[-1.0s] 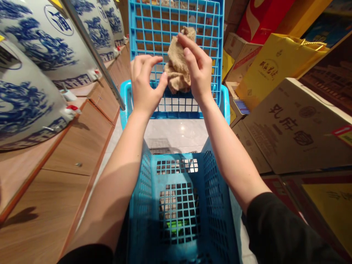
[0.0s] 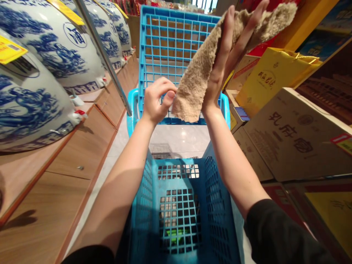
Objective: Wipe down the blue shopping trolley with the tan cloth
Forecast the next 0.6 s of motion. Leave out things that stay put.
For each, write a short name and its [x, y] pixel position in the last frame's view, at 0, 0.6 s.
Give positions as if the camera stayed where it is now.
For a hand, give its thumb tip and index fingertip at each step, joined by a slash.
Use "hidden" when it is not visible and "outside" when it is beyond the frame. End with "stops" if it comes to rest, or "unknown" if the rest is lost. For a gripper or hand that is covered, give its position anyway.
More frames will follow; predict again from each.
tan cloth: [212, 59] [186, 88]
left hand: [173, 92]/[176, 99] [150, 75]/[164, 83]

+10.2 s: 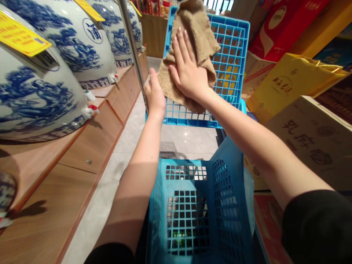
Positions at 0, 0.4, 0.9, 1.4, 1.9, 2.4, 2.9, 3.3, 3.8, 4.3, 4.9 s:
tan cloth: [190, 55] [196, 49] [196, 46] [204, 39] [216, 49] [206, 45] [190, 41] [189, 37] [182, 40] [184, 39] [199, 47]
left hand: [153, 66]/[164, 66] [164, 69]/[167, 71] [171, 79]/[167, 72] [186, 87]/[178, 64] [195, 72]/[189, 42] [197, 77]/[194, 58] [194, 81]/[191, 60] [197, 80]/[192, 57] [190, 76]/[185, 63] [185, 73]/[184, 78] [189, 78]/[192, 70]
right hand: [172, 64]/[174, 37] [187, 39]/[190, 9] [180, 39]/[183, 5] [194, 26]/outside [202, 44]/[207, 9] [186, 37]/[188, 7] [180, 35]/[178, 7] [182, 31]/outside [177, 35]/outside [175, 35]/[166, 2] [181, 44]/[182, 13]

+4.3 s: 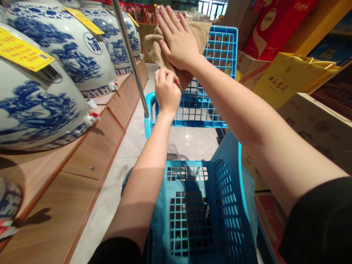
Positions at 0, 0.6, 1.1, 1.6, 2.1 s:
tan cloth: [178, 45] [192, 52] [209, 54] [215, 58] [213, 59]
left hand: [179, 77]/[180, 82] [184, 82]/[187, 74] [191, 86]/[194, 65] [191, 86]/[194, 70] [189, 86]/[193, 70]
right hand: [169, 43]/[158, 13] [175, 51]/[174, 22] [194, 62]/[192, 34] [198, 77]/[198, 48] [202, 67]/[207, 41]

